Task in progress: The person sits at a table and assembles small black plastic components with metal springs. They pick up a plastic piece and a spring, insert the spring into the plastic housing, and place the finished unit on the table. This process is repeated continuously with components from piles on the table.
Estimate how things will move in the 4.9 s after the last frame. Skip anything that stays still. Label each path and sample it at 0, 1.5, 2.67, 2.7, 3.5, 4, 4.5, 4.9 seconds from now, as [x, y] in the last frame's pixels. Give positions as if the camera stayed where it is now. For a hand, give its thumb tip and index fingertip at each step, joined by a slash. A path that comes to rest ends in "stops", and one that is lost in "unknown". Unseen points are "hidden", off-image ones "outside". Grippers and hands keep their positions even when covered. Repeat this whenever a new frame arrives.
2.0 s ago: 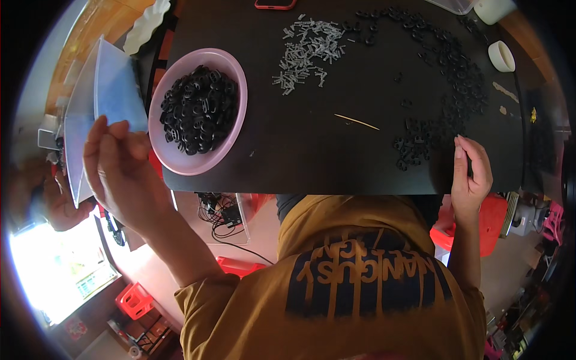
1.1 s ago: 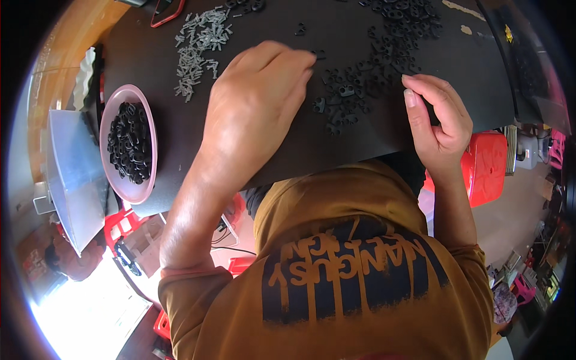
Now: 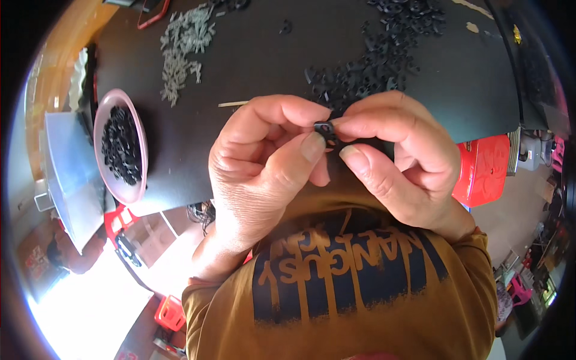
black plastic plunger insert: [325, 132] [283, 94] [211, 51] [211, 51] [221, 57] [215, 51] [218, 55] [219, 57]
left hand: [314, 141]/[317, 113] [277, 100]/[293, 85] [192, 65]/[202, 41] [193, 65]/[201, 41] [203, 66]/[202, 55] [194, 62]/[200, 41] [201, 65]/[201, 49] [207, 69]/[204, 52]
right hand: [357, 156]/[347, 127] [221, 11]/[225, 6] [228, 35]/[230, 39] [229, 38]/[230, 43] [208, 55]/[218, 57] [223, 36]/[224, 38] [226, 42]/[228, 41] [224, 51]/[219, 48]

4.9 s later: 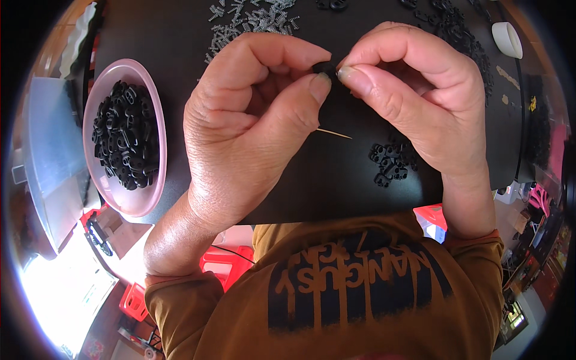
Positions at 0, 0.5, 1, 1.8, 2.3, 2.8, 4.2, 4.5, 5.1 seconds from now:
black plastic plunger insert: [324, 69] [322, 65] [314, 49] [282, 26] [333, 10] [306, 29] [340, 49] stops
small metal spring: [337, 72] [334, 67] [335, 49] [300, 23] [353, 9] [332, 26] [359, 53] hidden hidden
black oval two-hole housing: [338, 5] [338, 5] [338, 5] [345, 2] [369, 41] [354, 46] [383, 37] [370, 45] [373, 40]
left hand: [320, 85]/[316, 58] [316, 79]/[316, 59] [310, 60]/[313, 41] [276, 39]/[281, 21] [317, 21]/[329, 3] [293, 46]/[297, 24] [334, 63]/[329, 40] [336, 66]/[330, 39] [335, 61]/[332, 42]
right hand: [358, 76]/[348, 68] [356, 74]/[344, 68] [380, 9]/outside outside/[359, 6] [392, 44]/[373, 7] [380, 74]/[363, 23] [399, 55]/[378, 12] [392, 55]/[366, 25] [394, 59]/[371, 15]

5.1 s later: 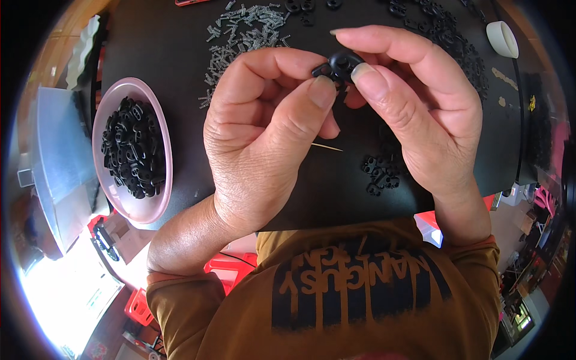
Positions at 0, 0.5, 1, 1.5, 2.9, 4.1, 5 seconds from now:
black plastic plunger insert: [324, 73] [327, 78] [325, 79] [343, 90] [348, 87] [346, 97] hidden
black oval two-hole housing: [345, 64] [345, 65] [341, 72] [349, 70] [349, 70] [345, 88] [240, 166]
left hand: [315, 84]/[313, 65] [323, 91]/[315, 65] [318, 87]/[312, 65] [337, 113]/[331, 46] [337, 106]/[329, 37] [334, 136]/[337, 69] [227, 179]/[208, 129]
right hand: [369, 78]/[348, 36] [373, 80]/[354, 41] [361, 90]/[351, 55] [378, 92]/[356, 43] [370, 107]/[342, 46] [376, 116]/[345, 64] [322, 169]/[319, 161]

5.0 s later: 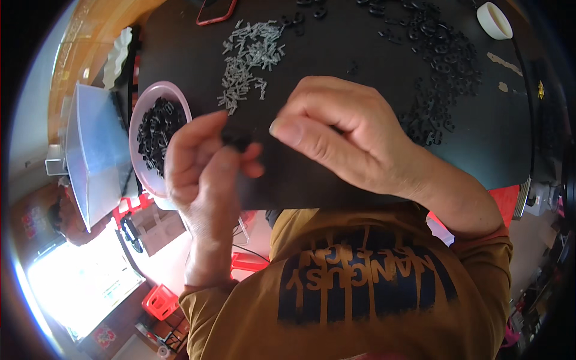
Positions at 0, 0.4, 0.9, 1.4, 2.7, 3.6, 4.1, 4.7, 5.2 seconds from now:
black oval two-hole housing: [237, 139] [287, 127] [293, 144] hidden hidden hidden hidden hidden hidden
pile of metal springs: [249, 59] [249, 59] [249, 59] [249, 59] [281, 58] [261, 70] stops
left hand: [226, 148]/[216, 113] [283, 138]/[269, 94] [275, 155]/[264, 115] [143, 138]/[123, 128] [299, 69]/[271, 29] [208, 32]/[205, 30] [201, 33]/[200, 31] [289, 24]/[283, 19] [299, 28]/[287, 29]
right hand: [285, 133]/[291, 133] [298, 117]/[331, 138] [303, 126]/[327, 141] outside/[434, 18] outside/[415, 14] outside/[401, 28] outside/[414, 6] outside unknown

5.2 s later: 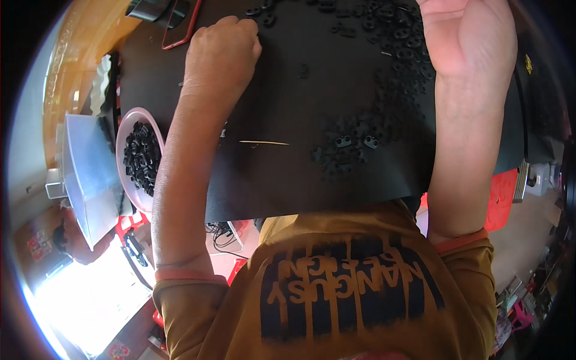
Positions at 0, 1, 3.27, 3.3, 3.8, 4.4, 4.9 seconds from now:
black plastic plunger insert: hidden hidden hidden hidden [267, 53] [258, 54] [268, 65]
left hand: [252, 38]/[241, 41] [256, 34]/[251, 26] [304, 74]/[305, 62] [304, 71]/[305, 60] [259, 52]/[266, 38] [246, 55]/[256, 38] [264, 69]/[269, 46]

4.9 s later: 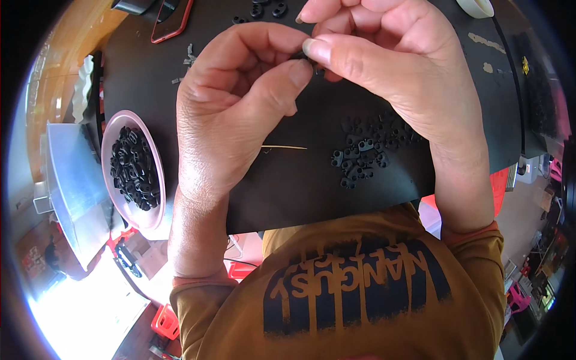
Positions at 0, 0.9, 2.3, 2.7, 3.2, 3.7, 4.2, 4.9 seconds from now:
black plastic plunger insert: [309, 59] [293, 49] hidden [311, 72] [302, 57] stops
small metal spring: hidden [369, 86] hidden hidden [315, 59] [313, 56] [313, 60] [310, 55]
left hand: [298, 65]/[299, 38] [284, 59]/[295, 36] [302, 82]/[298, 64] [299, 85]/[301, 60] [293, 72]/[293, 48] [291, 71]/[284, 59] [290, 73]/[282, 59] [295, 72]/[287, 57]
right hand: [323, 44]/[312, 23] [390, 86]/[390, 84] [325, 51]/[309, 65] [330, 47]/[316, 58] [331, 48]/[322, 56] [333, 51]/[322, 53] [331, 54]/[321, 56] [329, 59]/[316, 60]

